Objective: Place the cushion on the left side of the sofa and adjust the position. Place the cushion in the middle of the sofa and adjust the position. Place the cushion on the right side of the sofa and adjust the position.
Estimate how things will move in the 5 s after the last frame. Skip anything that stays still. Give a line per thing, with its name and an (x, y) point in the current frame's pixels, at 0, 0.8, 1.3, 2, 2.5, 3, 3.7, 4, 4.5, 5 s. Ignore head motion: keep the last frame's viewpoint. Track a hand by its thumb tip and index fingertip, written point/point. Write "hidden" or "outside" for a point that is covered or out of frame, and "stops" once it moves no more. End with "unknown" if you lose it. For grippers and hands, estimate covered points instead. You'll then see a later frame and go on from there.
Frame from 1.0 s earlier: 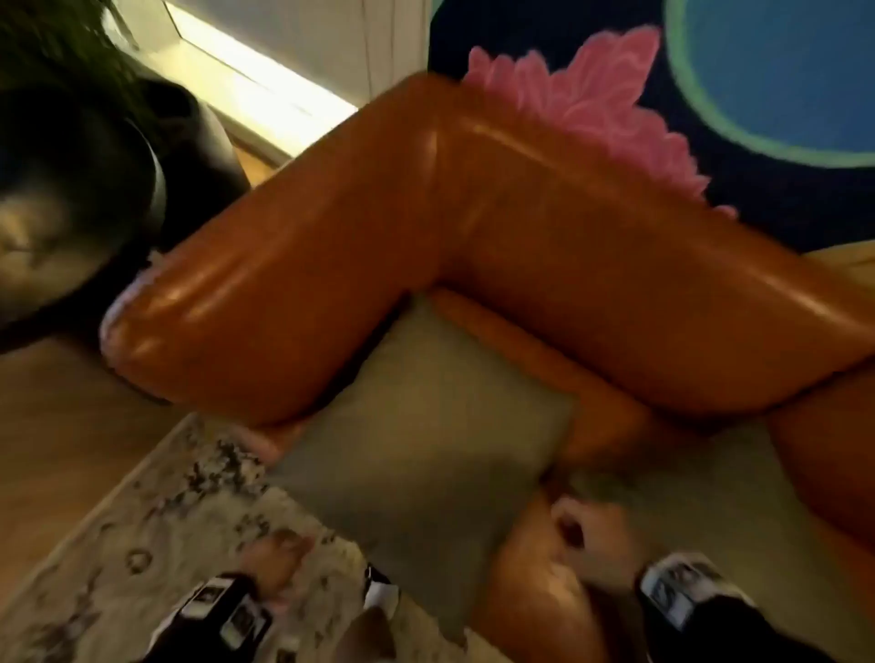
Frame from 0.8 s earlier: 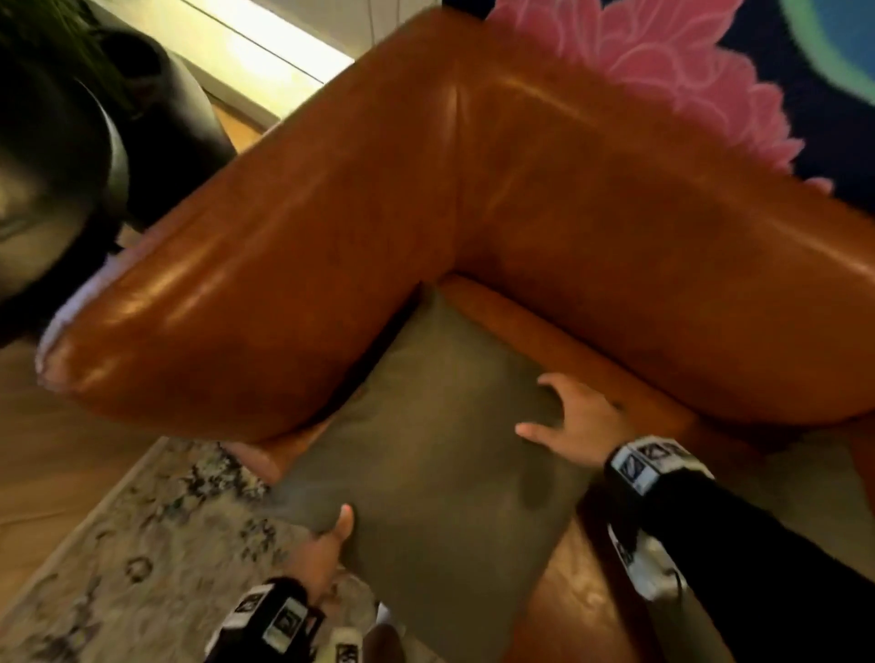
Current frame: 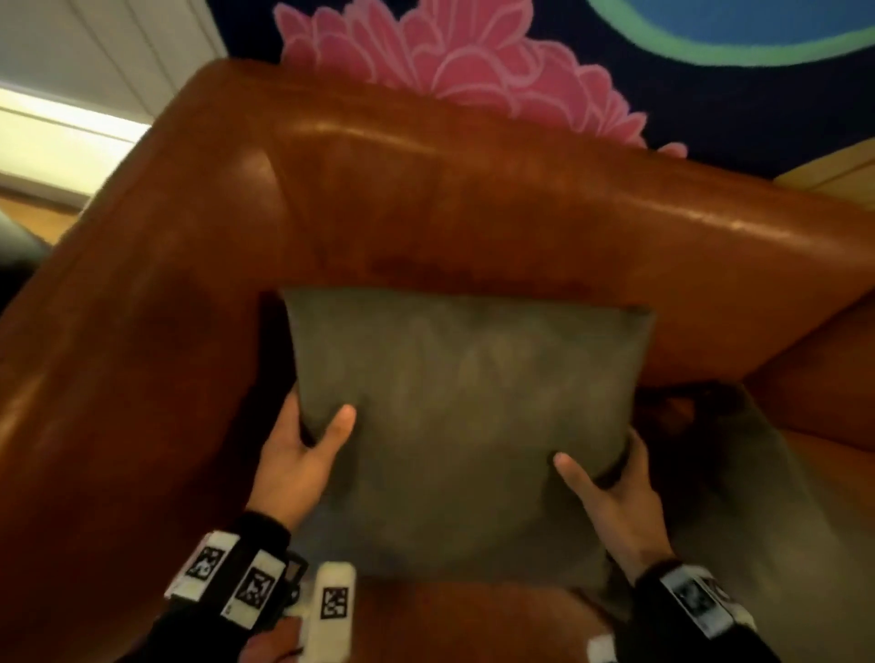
gray-green square cushion: (465, 431) (437, 347) stops
gray-green square cushion: (766, 533) (766, 533) (856, 601) outside (827, 438) (819, 439) stops
left hand: (348, 409)/(329, 376) (370, 430)/(360, 440) (730, 555)/(655, 501) (781, 495)/(703, 468) (748, 451)/(688, 423) outside outside outside outside outside
right hand: (556, 456)/(614, 417) (614, 469)/(630, 448) outside outside outside outside outside outside outside outside

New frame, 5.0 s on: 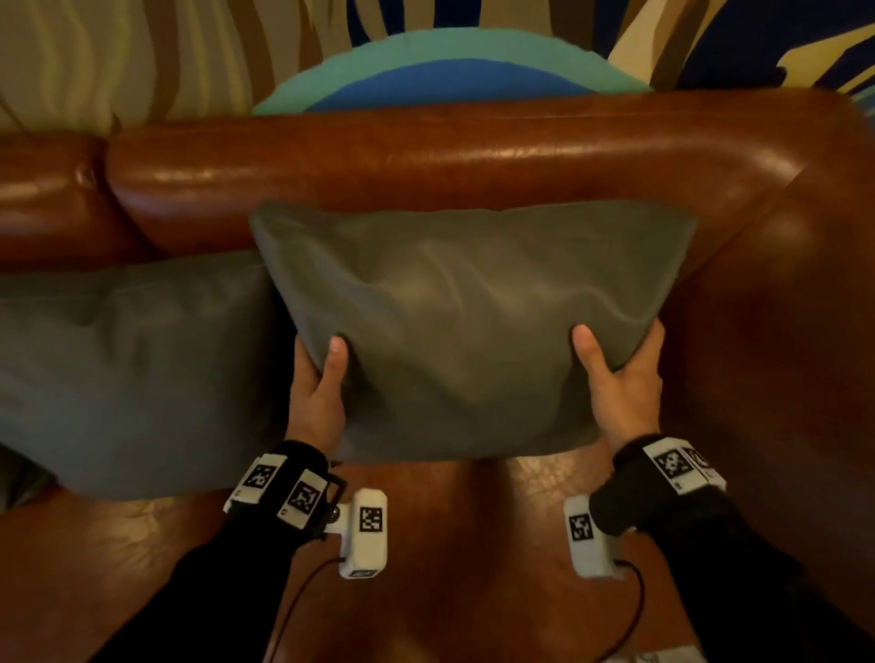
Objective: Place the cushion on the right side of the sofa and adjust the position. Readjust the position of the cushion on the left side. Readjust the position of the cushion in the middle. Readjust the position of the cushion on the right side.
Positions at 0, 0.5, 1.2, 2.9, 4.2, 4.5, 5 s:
gray-green square cushion: (130, 376) (130, 376) (130, 376) (154, 377) (157, 362) stops
gray-green square cushion: (472, 328) (476, 351) (476, 351) (476, 351) (476, 351) (476, 351) (466, 351)
left hand: (343, 334)/(322, 309) (308, 398)/(314, 390) outside outside (44, 458)/(77, 460) (245, 453)/(260, 462) (345, 351)/(393, 355)
right hand: (580, 331)/(637, 306) (556, 397)/(558, 396) outside (163, 424)/(231, 432) (269, 449)/(320, 416) (444, 464)/(480, 464) (577, 362)/(623, 307)

